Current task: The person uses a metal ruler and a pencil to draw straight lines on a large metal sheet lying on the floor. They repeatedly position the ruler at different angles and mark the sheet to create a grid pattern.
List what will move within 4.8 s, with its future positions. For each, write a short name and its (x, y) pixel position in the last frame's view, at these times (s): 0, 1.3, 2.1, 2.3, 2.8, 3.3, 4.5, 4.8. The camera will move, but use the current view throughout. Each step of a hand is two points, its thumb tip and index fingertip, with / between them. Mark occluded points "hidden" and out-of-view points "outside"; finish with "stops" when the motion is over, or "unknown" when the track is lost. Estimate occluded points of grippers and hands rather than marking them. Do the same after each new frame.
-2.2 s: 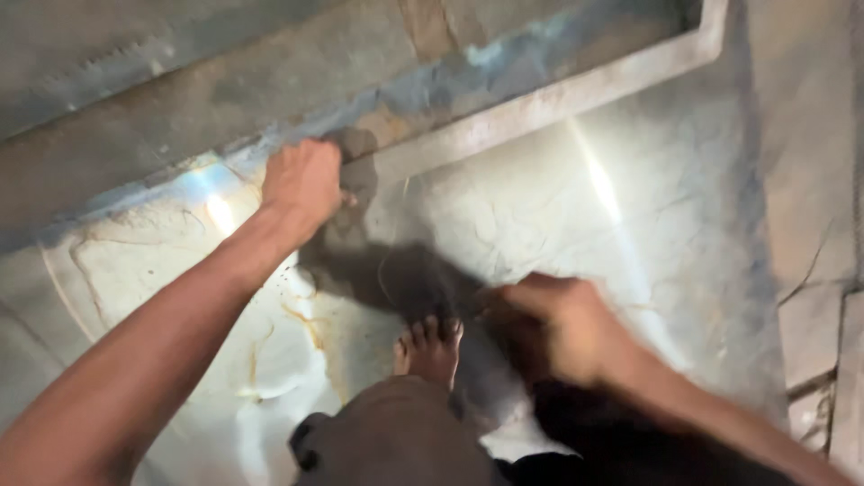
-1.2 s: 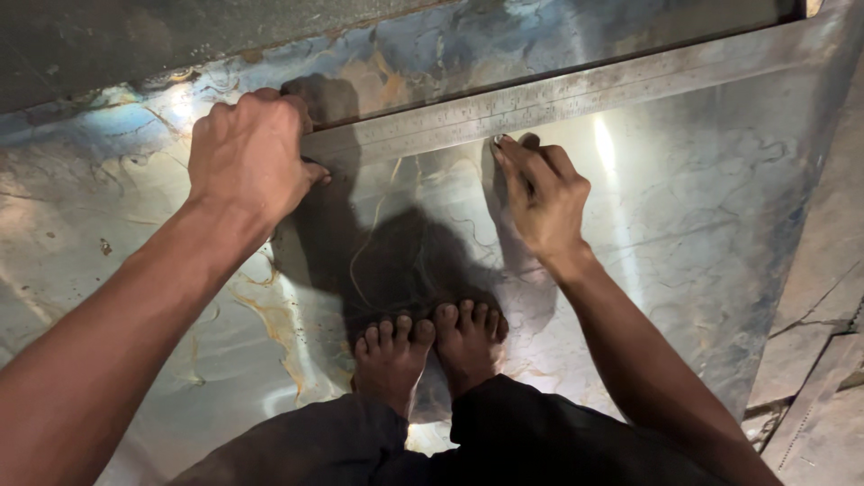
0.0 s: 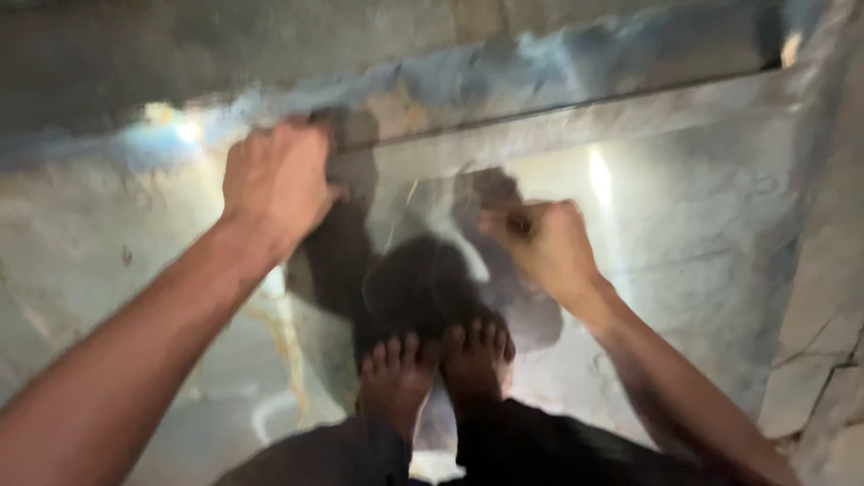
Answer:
L-shaped metal ruler: (560, 128) (555, 131) (551, 129) (558, 125) (370, 145) (201, 215) (265, 188) (222, 188)
white marking pencil: hidden (474, 175) (450, 175) (488, 161) (600, 119) (361, 172) (292, 251) (249, 242)
left hand: (341, 195)/(314, 159) (341, 193)/(318, 156) (340, 186)/(321, 154) (342, 186)/(320, 158) (135, 215)/(109, 175) outside outside (20, 249)/outside
right hand: (493, 217)/(498, 200) (484, 181)/(483, 172) (459, 188)/(460, 175) (465, 219)/(472, 216) (489, 150)/(546, 85) (353, 203)/(368, 149) (296, 277)/(290, 241) (153, 442)/(121, 417)

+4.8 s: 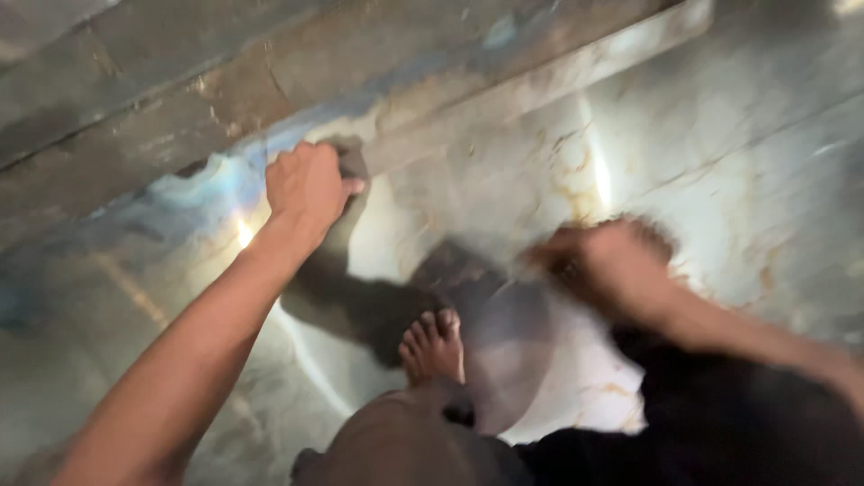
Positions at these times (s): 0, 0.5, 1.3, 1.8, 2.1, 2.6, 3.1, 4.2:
white marking pencil: (556, 125) (486, 140) (475, 145) (468, 148) (466, 150) (464, 152) hidden (434, 155)
left hand: (359, 189)/(331, 168) (366, 188)/(338, 165) (361, 190)/(343, 159) (363, 191)/(339, 165) (363, 188)/(345, 154) (364, 188)/(339, 159) (362, 192)/(336, 163) (364, 180)/(331, 173)
right hand: (549, 275)/(519, 260) (498, 159)/(490, 147) (486, 210)/(483, 205) (479, 151)/(472, 146) (482, 211)/(479, 208) (479, 164)/(471, 151) (461, 188)/(456, 179) (447, 165)/(443, 155)

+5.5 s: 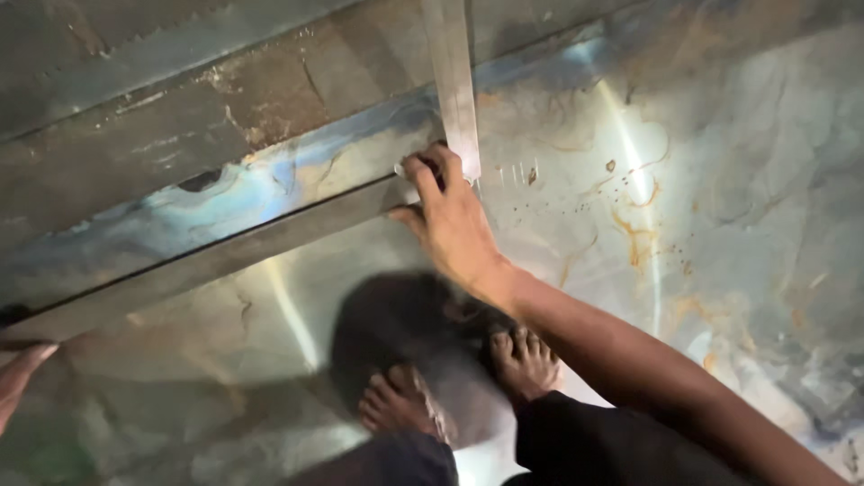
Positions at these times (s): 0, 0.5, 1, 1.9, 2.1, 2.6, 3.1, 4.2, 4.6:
L-shaped metal ruler: (243, 251) (252, 237) (264, 232) (261, 246) (264, 236) (272, 230) (268, 232) (270, 234) (257, 242)
white marking pencil: (404, 170) (387, 184) (440, 163) hidden hidden (236, 269) hidden (218, 276) hidden
left hand: (282, 365)/(261, 357) (414, 388)/(399, 380) (69, 325)/(27, 307) (72, 326)/(44, 313) (76, 325)/(41, 309) (84, 322)/(48, 311) (80, 320)/(40, 306) stops
right hand: (402, 213)/(414, 162) (389, 216)/(395, 164) (413, 187)/(409, 155) (207, 428)/(210, 416) (250, 297)/(252, 287) (245, 279)/(240, 268) (241, 300)/(246, 295) (232, 288)/(224, 277) (222, 351)/(226, 348)

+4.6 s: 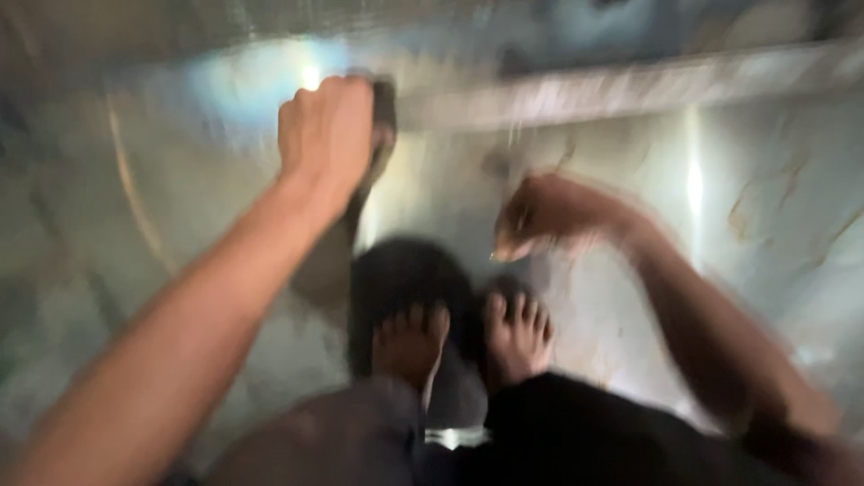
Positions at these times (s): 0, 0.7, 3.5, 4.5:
L-shaped metal ruler: (607, 92) (605, 89) (363, 107) (240, 150)
white marking pencil: hidden hidden (585, 59) (394, 119)
left hand: (383, 134)/(356, 109) (379, 133)/(359, 113) (141, 165)/(81, 127) (15, 197)/outside
right hand: (495, 202)/(494, 202) (498, 180)/(500, 182) (534, 79)/(544, 59) (378, 151)/(397, 99)

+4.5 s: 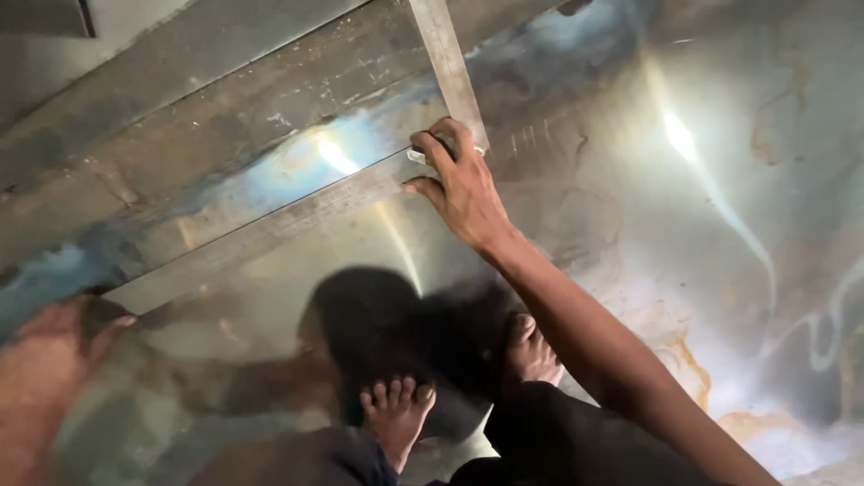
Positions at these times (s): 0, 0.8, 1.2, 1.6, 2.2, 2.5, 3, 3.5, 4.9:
L-shaped metal ruler: (297, 223) (305, 206) (294, 216) (287, 221) (293, 216) (285, 221) (288, 217) (288, 218) (302, 206)
white marking pencil: (419, 157) (304, 285) (260, 259) (273, 251) (261, 257) (258, 257) (241, 263) (251, 259) hidden
left hand: (132, 315)/(83, 292) (161, 295)/(127, 280) (158, 300)/(133, 284) (155, 302)/(128, 292) (157, 301)/(128, 292) (156, 301)/(124, 297) (159, 297)/(127, 289) (161, 297)/(127, 293) (156, 293)/(129, 285)
right hand: (412, 187)/(418, 140) (310, 290)/(297, 270) (268, 264)/(260, 254) (283, 266)/(285, 269) (272, 266)/(264, 255) (263, 275)/(266, 274) (246, 269)/(238, 259) (260, 266)/(251, 254) (289, 354)/(294, 348)

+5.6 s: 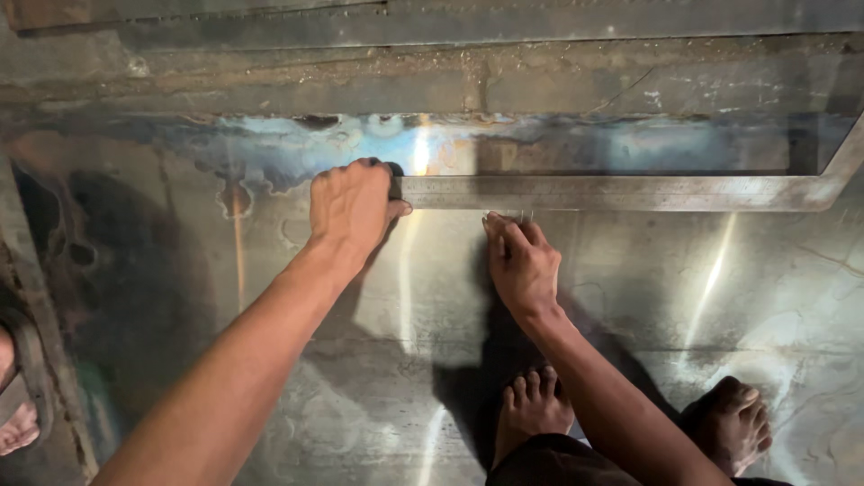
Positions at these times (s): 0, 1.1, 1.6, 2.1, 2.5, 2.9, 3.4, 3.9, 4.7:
L-shaped metal ruler: (607, 193) (305, 189) (288, 226) (282, 220) (282, 194) (290, 197) (294, 200) (303, 194) (282, 193)
white marking pencil: (490, 216) (474, 176) (422, 223) (423, 192) (432, 187) (429, 189) (421, 195) (458, 192) (255, 215)
left hand: (405, 210)/(383, 189) (237, 189)/(203, 186) (247, 208)/(232, 227) (244, 195)/(227, 214) (74, 155)/(78, 176) (82, 152)/(73, 186) (68, 152)/(58, 187) (98, 144)/(103, 171) (109, 146)/(122, 174)
right hand: (495, 227)/(490, 215) (433, 195)/(464, 161) (396, 233)/(427, 191) (386, 222)/(429, 174) (396, 218)/(435, 174) (383, 215)/(428, 178) (380, 221)/(427, 181) (416, 206)/(447, 181) (261, 229)/(259, 218)

